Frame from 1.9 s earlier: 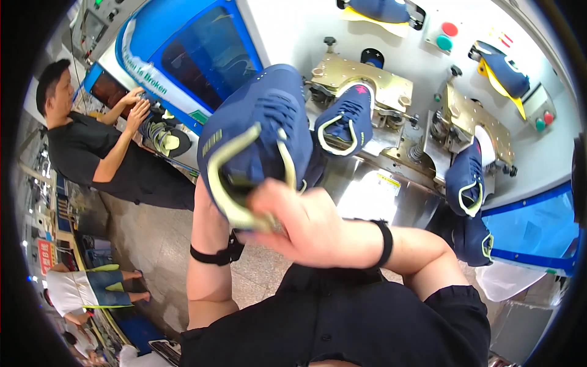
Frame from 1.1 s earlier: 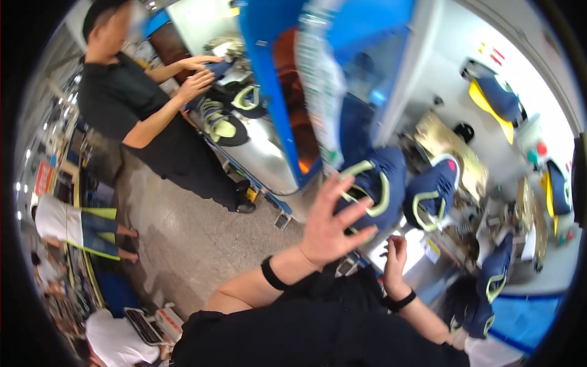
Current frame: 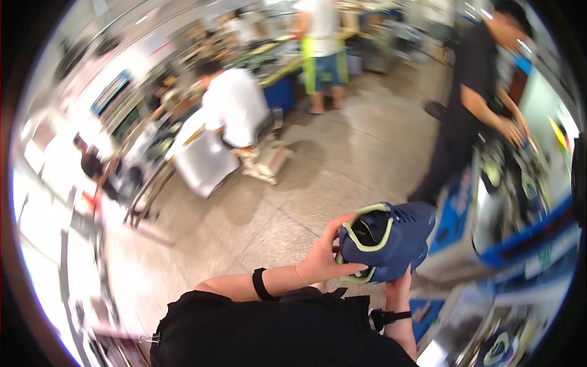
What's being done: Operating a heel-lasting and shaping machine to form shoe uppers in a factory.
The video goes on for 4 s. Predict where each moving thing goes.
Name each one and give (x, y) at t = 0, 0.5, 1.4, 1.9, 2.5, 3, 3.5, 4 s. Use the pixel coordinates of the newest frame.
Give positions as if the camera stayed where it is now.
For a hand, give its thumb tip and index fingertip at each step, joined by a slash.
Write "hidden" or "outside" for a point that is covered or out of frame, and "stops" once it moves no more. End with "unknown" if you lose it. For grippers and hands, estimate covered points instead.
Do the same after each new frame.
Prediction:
stack of navy shoe uppers: (385, 240) (182, 216) (146, 150) (161, 94) (179, 66) (188, 75) (187, 89) (188, 90)
left hand: (362, 268)/(352, 216) (174, 231)/(151, 217) (134, 150)/(123, 149) (137, 146)/(131, 144) (150, 143)/(145, 143) (155, 143)/(151, 145) (155, 148)/(151, 149) (152, 151)/(150, 153)
right hand: (405, 255)/(396, 248) (221, 216)/(218, 218) (165, 151)/(163, 154) (169, 99)/(168, 99) (187, 68)/(187, 68) (194, 68)/(198, 68) (190, 78)/(193, 76) (200, 78)/(206, 77)

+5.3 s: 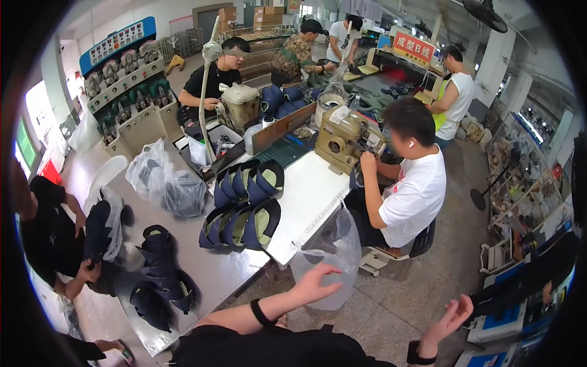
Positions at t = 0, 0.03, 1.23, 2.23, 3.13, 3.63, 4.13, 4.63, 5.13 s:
left hand: (340, 284)/(339, 271) (346, 287)/(346, 274) (313, 277)/(314, 265) (309, 275)/(310, 262) (188, 188)/(171, 185) (312, 269)/(311, 247) (394, 319)/(403, 306) outside (501, 353)/(504, 352)
right hand: (456, 304)/(462, 297) (460, 309)/(467, 302) (443, 301)/(450, 293) (431, 299)/(439, 290) (432, 291)/(436, 283) (418, 302)/(425, 297) outside unknown

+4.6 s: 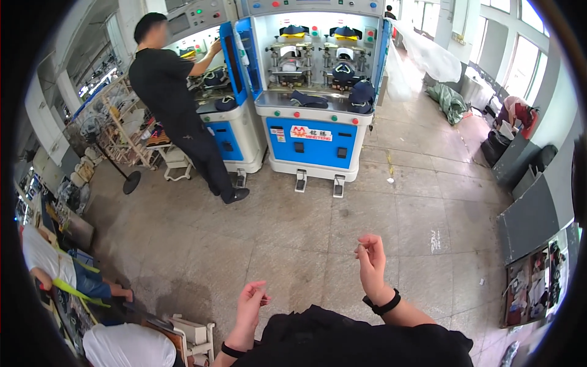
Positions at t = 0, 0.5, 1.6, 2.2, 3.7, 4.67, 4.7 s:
navy shoe upper with lime trim: (309, 99) (309, 99) (299, 92) (288, 98) (336, 101) stops
navy shoe upper with lime trim: (293, 30) (293, 30) (293, 30) (293, 30) (293, 30) (284, 62) (284, 62)
left hand: (262, 290)/(263, 284) (250, 164)/(250, 157) (284, 96)/(293, 100) (277, 102)/(280, 108) (311, 89)/(312, 94) (279, 78)/(284, 81) (280, 78)/(284, 81)
right hand: (359, 248)/(361, 242) (345, 156)/(346, 153) (321, 96)/(321, 96) (310, 95)/(311, 96) (332, 63)/(335, 57) (280, 78)/(285, 74) (280, 77)/(285, 73)

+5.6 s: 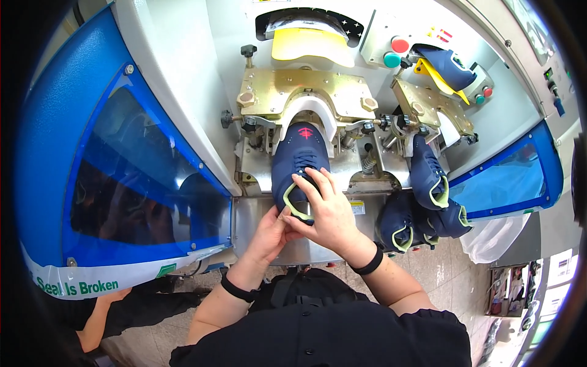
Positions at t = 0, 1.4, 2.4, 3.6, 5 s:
navy shoe upper with lime trim: (301, 167) (310, 174) stops
navy shoe upper with lime trim: (428, 174) (428, 174) (426, 173) (463, 213) (463, 213)
navy shoe upper with lime trim: (446, 67) (446, 67) (446, 67) (446, 67) (419, 164)
left hand: (286, 204)/(296, 201) (270, 220)/(289, 222) (409, 185)/(409, 197) (406, 227)/(407, 230) (421, 188)/(412, 189)
right hand: (291, 217)/(298, 177) (354, 235)/(359, 223) (435, 241)/(444, 227) (473, 214)/(485, 203) (431, 189)/(440, 168)

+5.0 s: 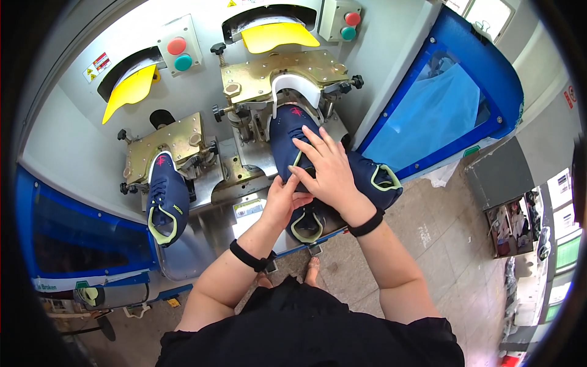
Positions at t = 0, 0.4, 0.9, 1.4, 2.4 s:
right hand: (296, 170)/(301, 141) (298, 165)/(298, 140) (299, 165)/(299, 141) (287, 157)/(294, 131) (288, 155)/(296, 131)

